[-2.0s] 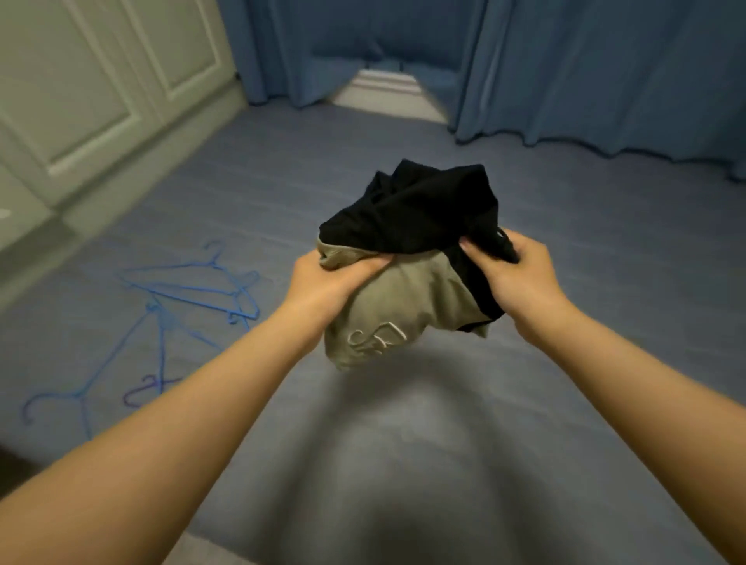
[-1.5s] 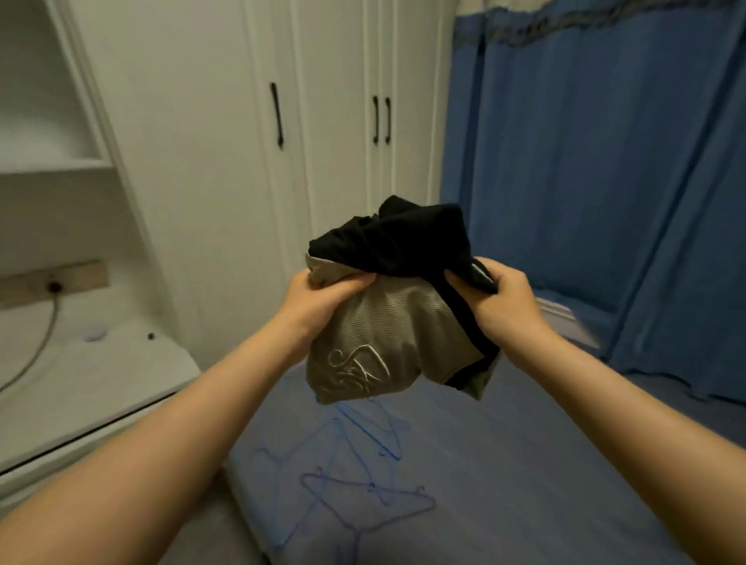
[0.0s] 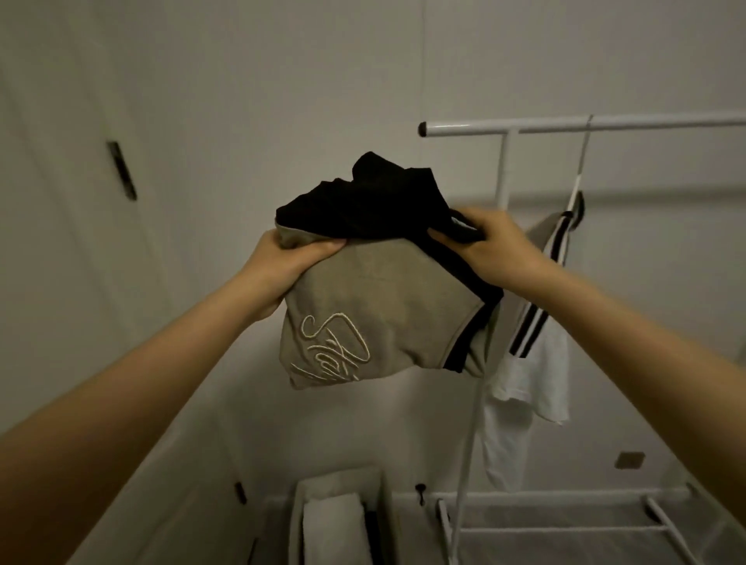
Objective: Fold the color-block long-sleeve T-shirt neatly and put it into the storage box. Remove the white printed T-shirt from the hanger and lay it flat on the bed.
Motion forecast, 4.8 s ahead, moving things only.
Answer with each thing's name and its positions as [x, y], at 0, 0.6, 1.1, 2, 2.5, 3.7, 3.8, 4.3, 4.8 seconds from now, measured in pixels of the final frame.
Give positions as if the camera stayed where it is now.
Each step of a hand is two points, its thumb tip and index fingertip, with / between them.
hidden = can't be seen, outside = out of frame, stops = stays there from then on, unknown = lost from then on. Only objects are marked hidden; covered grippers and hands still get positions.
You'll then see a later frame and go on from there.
khaki and black color-block T-shirt: [387, 274] [282, 351] [304, 421] [340, 531] [339, 537] [268, 388] hidden hidden hidden
left hand: [349, 240]/[336, 218] [259, 341]/[249, 340] [291, 403]/[286, 413] [316, 508]/[310, 515] [328, 557]/[328, 524] [258, 264]/[254, 256] [251, 228]/[251, 220] [324, 198]/[327, 184] [473, 162]/[475, 152]
right hand: [429, 231]/[423, 226] [312, 323]/[317, 329] [326, 400]/[330, 401] [350, 503]/[356, 508] [355, 547]/[347, 522] [284, 285]/[283, 278] [284, 252]/[282, 247] [484, 162]/[473, 155] [630, 172]/[618, 174]

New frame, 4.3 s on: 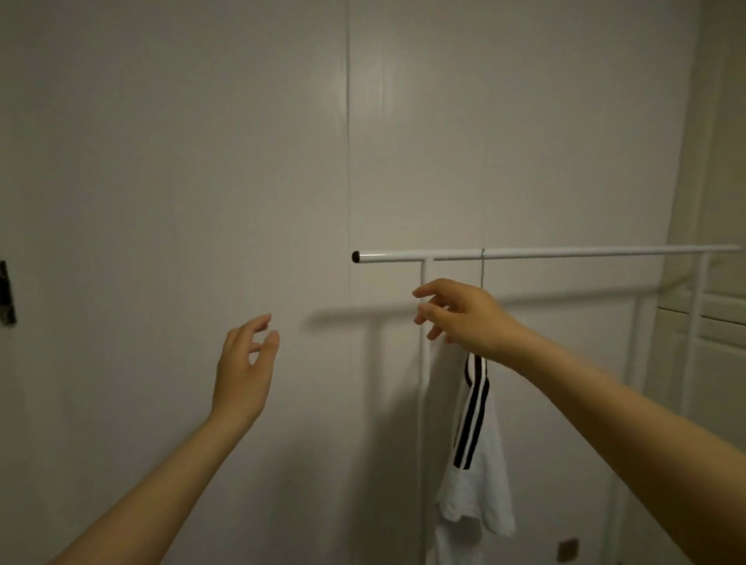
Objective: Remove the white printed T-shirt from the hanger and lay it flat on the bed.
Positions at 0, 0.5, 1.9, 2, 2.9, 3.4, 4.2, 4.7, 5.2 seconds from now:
white T-shirt with red lettering: [472, 466] [472, 466] [509, 369] [531, 377] hidden hidden hidden hidden hidden
white hanger with metal hook: [481, 280] [481, 280] [523, 261] [549, 263] hidden hidden hidden hidden hidden
left hand: [270, 331]/[272, 315] [407, 295]/[407, 286] [446, 273]/[430, 241] [459, 264]/[441, 237] unknown
right hand: [421, 303]/[409, 294] [525, 306]/[516, 305] [545, 295]/[546, 304] [576, 304]/[580, 315] unknown

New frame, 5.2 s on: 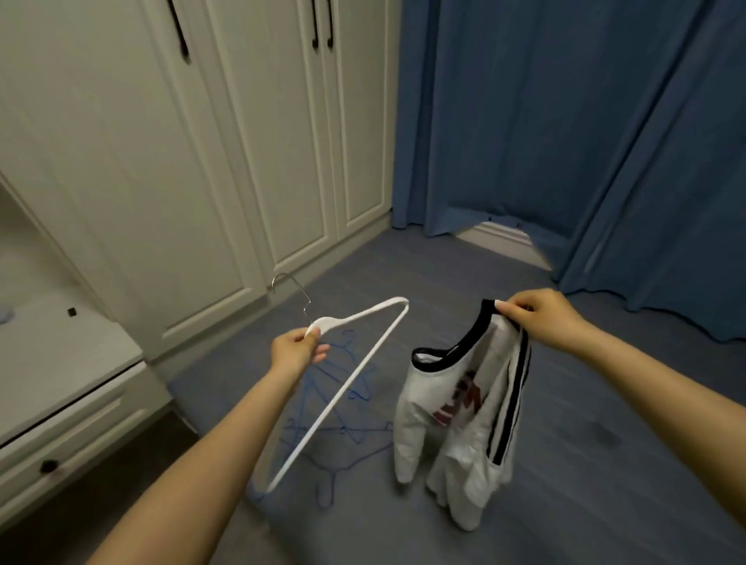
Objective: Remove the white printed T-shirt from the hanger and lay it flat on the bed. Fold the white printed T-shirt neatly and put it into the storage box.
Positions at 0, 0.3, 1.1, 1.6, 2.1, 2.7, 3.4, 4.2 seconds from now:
white T-shirt with red lettering: [464, 414] [430, 374] [580, 366] outside hidden hidden outside outside
white hanger with metal hook: [330, 367] [330, 390] [331, 431] [331, 431] [331, 431] [331, 431] [331, 431] hidden
left hand: [317, 330]/[322, 335] [303, 327]/[296, 346] [527, 301]/[515, 335] [683, 338]/[682, 338] unknown
right hand: [495, 302]/[502, 325] [468, 288]/[474, 309] [689, 178]/[723, 200] outside unknown

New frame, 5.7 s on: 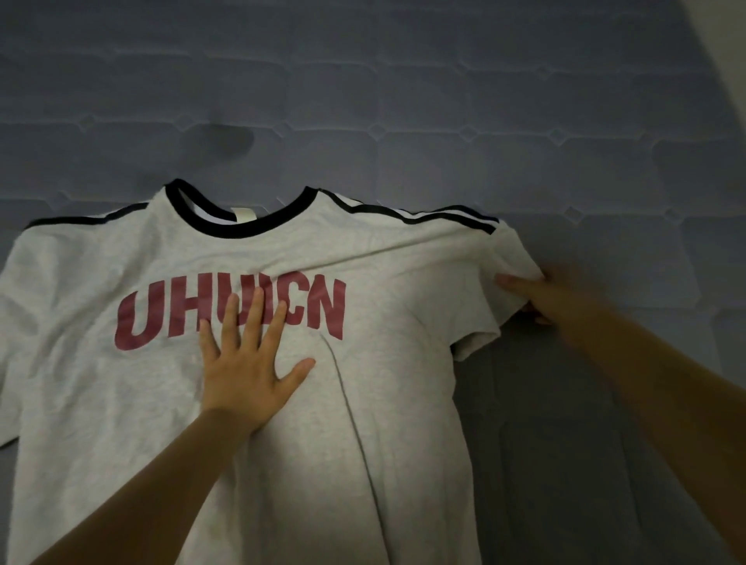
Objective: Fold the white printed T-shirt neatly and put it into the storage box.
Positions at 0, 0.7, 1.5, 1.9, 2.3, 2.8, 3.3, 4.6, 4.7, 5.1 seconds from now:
white T-shirt with red lettering: [251, 408] [291, 387] [343, 371] [346, 380] [341, 369] [264, 378] [213, 406] [80, 433] [67, 429] [34, 446]
left hand: [309, 353]/[279, 302] [351, 248]/[359, 222] [444, 200]/[449, 178] [472, 201]/[467, 216] [548, 198]/[495, 183] [306, 205]/[311, 199] [86, 241]/[82, 238] outside outside outside
right hand: [495, 271]/[515, 270] [534, 309]/[510, 362] [521, 302]/[518, 302] [523, 308]/[504, 317] [435, 321]/[411, 298] [330, 366]/[319, 316] [242, 397]/[257, 360] outside outside outside

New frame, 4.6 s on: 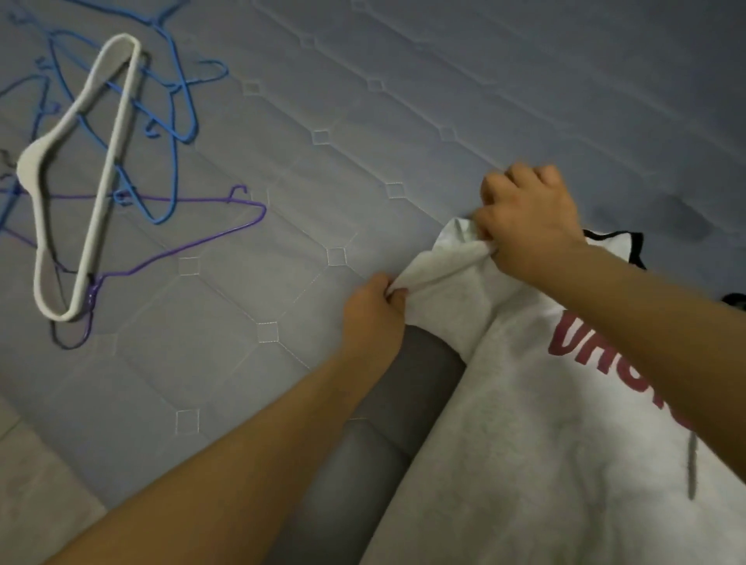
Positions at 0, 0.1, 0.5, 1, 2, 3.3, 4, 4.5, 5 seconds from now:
white T-shirt with red lettering: [571, 431] [579, 427] [595, 441] [647, 481] [601, 464] outside outside outside outside
left hand: [398, 282]/[399, 288] [401, 271]/[404, 264] [423, 272]/[373, 241] [572, 332]/[572, 330] [585, 284]/[584, 291] [616, 388]/[638, 361] outside outside outside
right hand: [505, 238]/[494, 227] [508, 226]/[501, 211] [514, 208]/[511, 207] [695, 258]/[672, 256] outside outside outside outside outside

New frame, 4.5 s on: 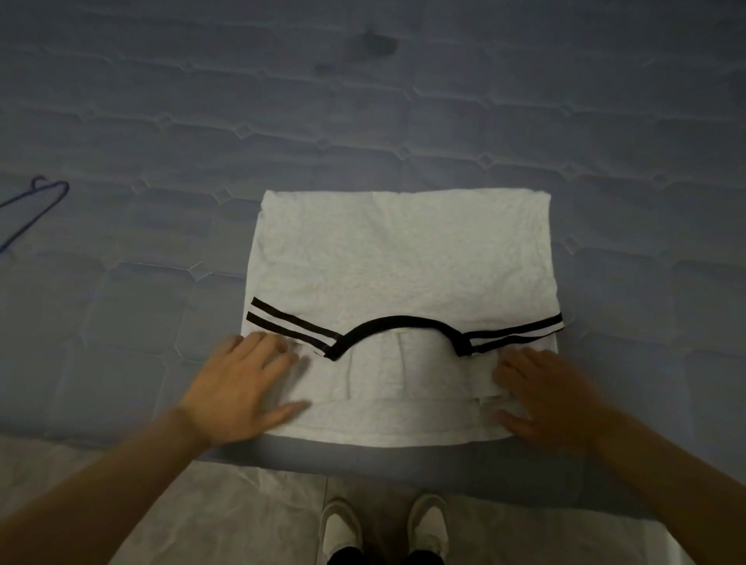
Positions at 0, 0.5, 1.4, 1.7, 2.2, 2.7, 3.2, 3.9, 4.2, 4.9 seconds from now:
white T-shirt with red lettering: [402, 309] [403, 302] [399, 230] [394, 235] [399, 219] [399, 242] [403, 230] [405, 243] [410, 237] [429, 241]
left hand: [304, 399]/[292, 359] [273, 383]/[284, 371] [265, 180]/[268, 176] [276, 179]/[269, 182] [369, 229]/[374, 206] [343, 258]/[324, 216] [345, 232]/[319, 182] [367, 296]/[397, 254] [398, 282]/[402, 240] [429, 206]/[420, 202]
right hand: [489, 405]/[499, 376] [516, 392]/[502, 375] [538, 170]/[541, 165] [518, 173]/[530, 175] [437, 238]/[446, 207] [479, 257]/[496, 219] [580, 231]/[568, 255] [590, 225]/[597, 246] [624, 241]/[610, 256] [404, 257]/[416, 254]

